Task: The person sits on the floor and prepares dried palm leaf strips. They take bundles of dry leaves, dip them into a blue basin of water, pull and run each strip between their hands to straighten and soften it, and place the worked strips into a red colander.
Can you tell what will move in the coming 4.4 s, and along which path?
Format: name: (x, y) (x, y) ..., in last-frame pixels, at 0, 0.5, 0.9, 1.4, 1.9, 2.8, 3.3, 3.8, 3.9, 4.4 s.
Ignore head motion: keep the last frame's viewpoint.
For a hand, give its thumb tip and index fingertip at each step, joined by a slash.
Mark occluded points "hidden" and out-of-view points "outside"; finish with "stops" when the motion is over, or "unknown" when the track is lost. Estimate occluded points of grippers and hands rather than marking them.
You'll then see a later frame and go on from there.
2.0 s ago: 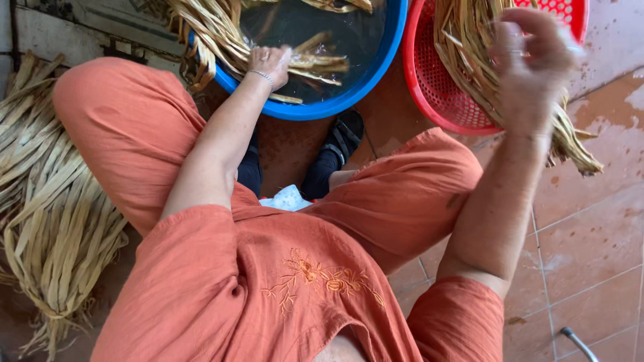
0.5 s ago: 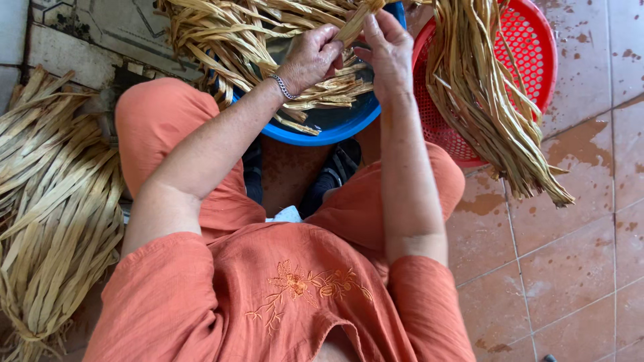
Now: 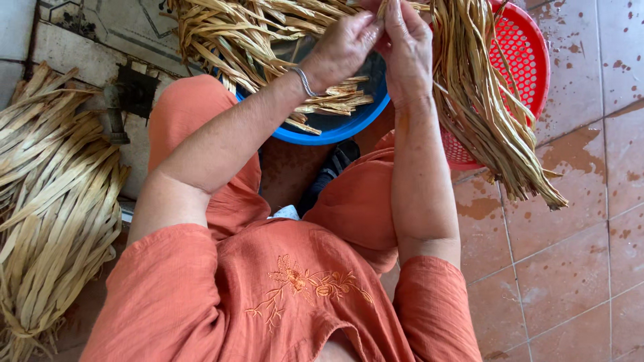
bunch of dried palm leaf strips: (382, 10) (412, 32) (439, 75) (414, 97) (396, 107) (346, 89) (385, 104) (395, 38) (396, 35) (391, 56)
left hand: (383, 24)/(385, 26) (408, 32)/(398, 50) (425, 85)/(415, 92) (368, 111)/(358, 117) (321, 114)/(309, 119) (203, 75)/(204, 68) (328, 76)/(327, 74) (350, 48)/(352, 57) (353, 49)/(351, 61) (364, 62)/(361, 80)
right hand: (394, 6)/outside (443, 0)/(442, 11) (507, 13)/(503, 21) (543, 47)/(539, 35) (557, 82)/(554, 68) (580, 76)/(568, 74) (452, 51)/(442, 48) (370, 23)/(367, 12) (375, 25)/(362, 17) (434, 17)/(409, 18)

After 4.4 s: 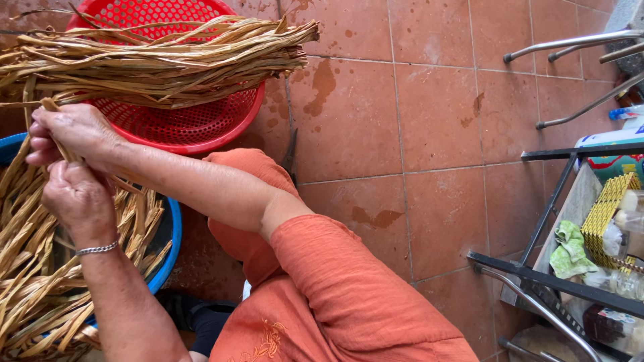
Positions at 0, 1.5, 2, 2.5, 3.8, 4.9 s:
bunch of dried palm leaf strips: (62, 143) (105, 168) (131, 159) (118, 161) (132, 133) (16, 90)
left hand: (67, 170)/(93, 173) (139, 210)/(132, 219) (116, 246)/(113, 264) (58, 294)/(56, 303) outside/(6, 179) (8, 80)/(33, 90)

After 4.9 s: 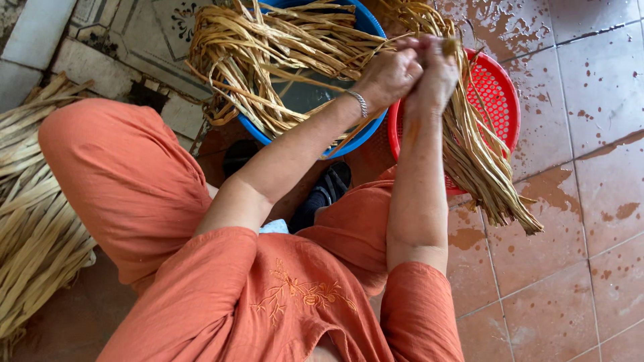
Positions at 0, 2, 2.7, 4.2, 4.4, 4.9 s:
bunch of dried palm leaf strips: (408, 65) (392, 98) (419, 85) (403, 95) (406, 84) (410, 81)
left hand: (416, 63)/(409, 74) (353, 92)/(352, 97) (399, 88)/(396, 96) (353, 75)/(355, 78) (404, 50)/(404, 50) (402, 75)/(415, 74)
right hand: (438, 37)/(430, 38) (434, 55)/(433, 70) (464, 56)/(466, 55) (468, 48)/(467, 59) (429, 48)/(424, 59) (444, 53)/(417, 56)

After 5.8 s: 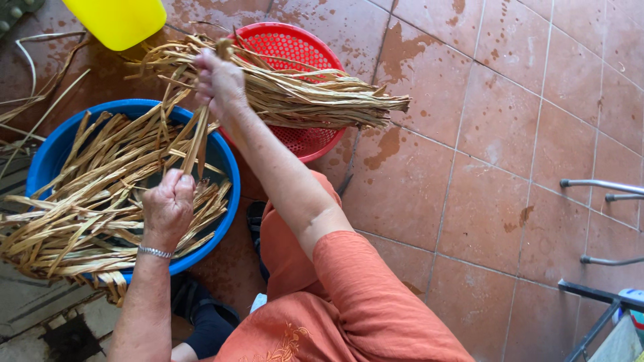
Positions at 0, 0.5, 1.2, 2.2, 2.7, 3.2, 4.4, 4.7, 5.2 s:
bunch of dried palm leaf strips: (196, 141) (209, 137) (207, 139) (169, 132) (165, 166) (114, 138) (205, 112) (233, 94) (244, 115)
left hand: (186, 174)/(191, 181) (183, 197)/(185, 202) (145, 231)/(147, 230) (125, 211)/(123, 206) (196, 220)/(193, 210) (119, 148)/(125, 152) (204, 71)/(208, 80) (234, 117)/(234, 123) (213, 178)/(211, 184)
right hand: (204, 42)/(196, 57) (244, 23)/(232, 34) (294, 21)/(286, 28) (171, 78)/(162, 64) (129, 98)/(132, 86) (103, 120)/(96, 108) (214, 35)/(211, 37) (261, 4)/(254, 5) (319, 8)/(309, 6)

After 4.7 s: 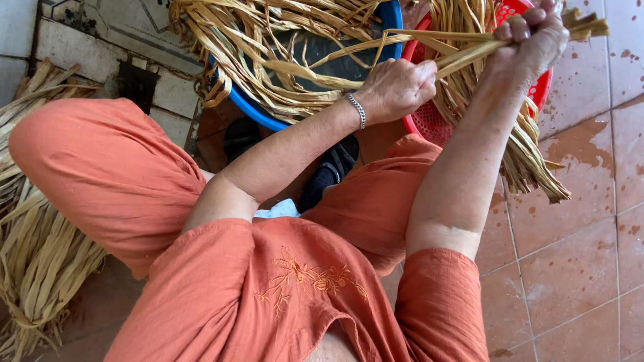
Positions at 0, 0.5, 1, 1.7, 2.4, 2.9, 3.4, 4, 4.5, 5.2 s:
bunch of dried palm leaf strips: (443, 55) (428, 81) (433, 89) (479, 83) (313, 64) (352, 76) (412, 6) outside outside outside
left hand: (431, 78)/(421, 82) (359, 106)/(352, 108) (287, 94)/(283, 94) (412, 76)/(413, 72) (295, 78)/(295, 53) (295, 101)/(284, 70) (366, 48)/(365, 37) (312, 16)/(299, 1) (299, 14)/(292, 16) outside
right hand: (560, 5)/(555, 0) (591, 60)/(587, 49) (631, 103)/(625, 95) outside (338, 67)/(341, 45) (355, 27)/(355, 26) outside outside (339, 6)/outside (373, 15)/outside

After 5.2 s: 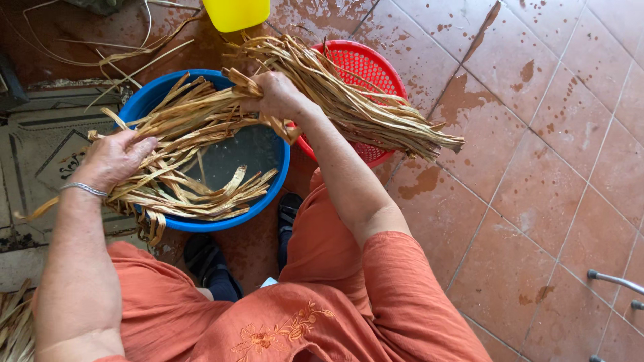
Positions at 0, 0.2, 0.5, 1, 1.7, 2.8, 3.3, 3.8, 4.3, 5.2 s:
bunch of dried palm leaf strips: (186, 116) (206, 110) (302, 81) (360, 119) (365, 120) hidden hidden hidden hidden hidden
single dried palm leaf strip: hidden hidden hidden hidden hidden (264, 121) (277, 141) (313, 150) (318, 166) (302, 171)
left hand: (150, 139)/(146, 143) (130, 136)/(135, 144) unknown
right hand: (241, 106)/(241, 91) (274, 92)/(270, 70) (411, 61)/(408, 64) (461, 131)/(449, 136) (415, 111)/(415, 126) (327, 64)/(315, 69) (354, 59)/(350, 56) (391, 65)/(382, 61) (428, 82)/(421, 76) (473, 122)/(470, 118)

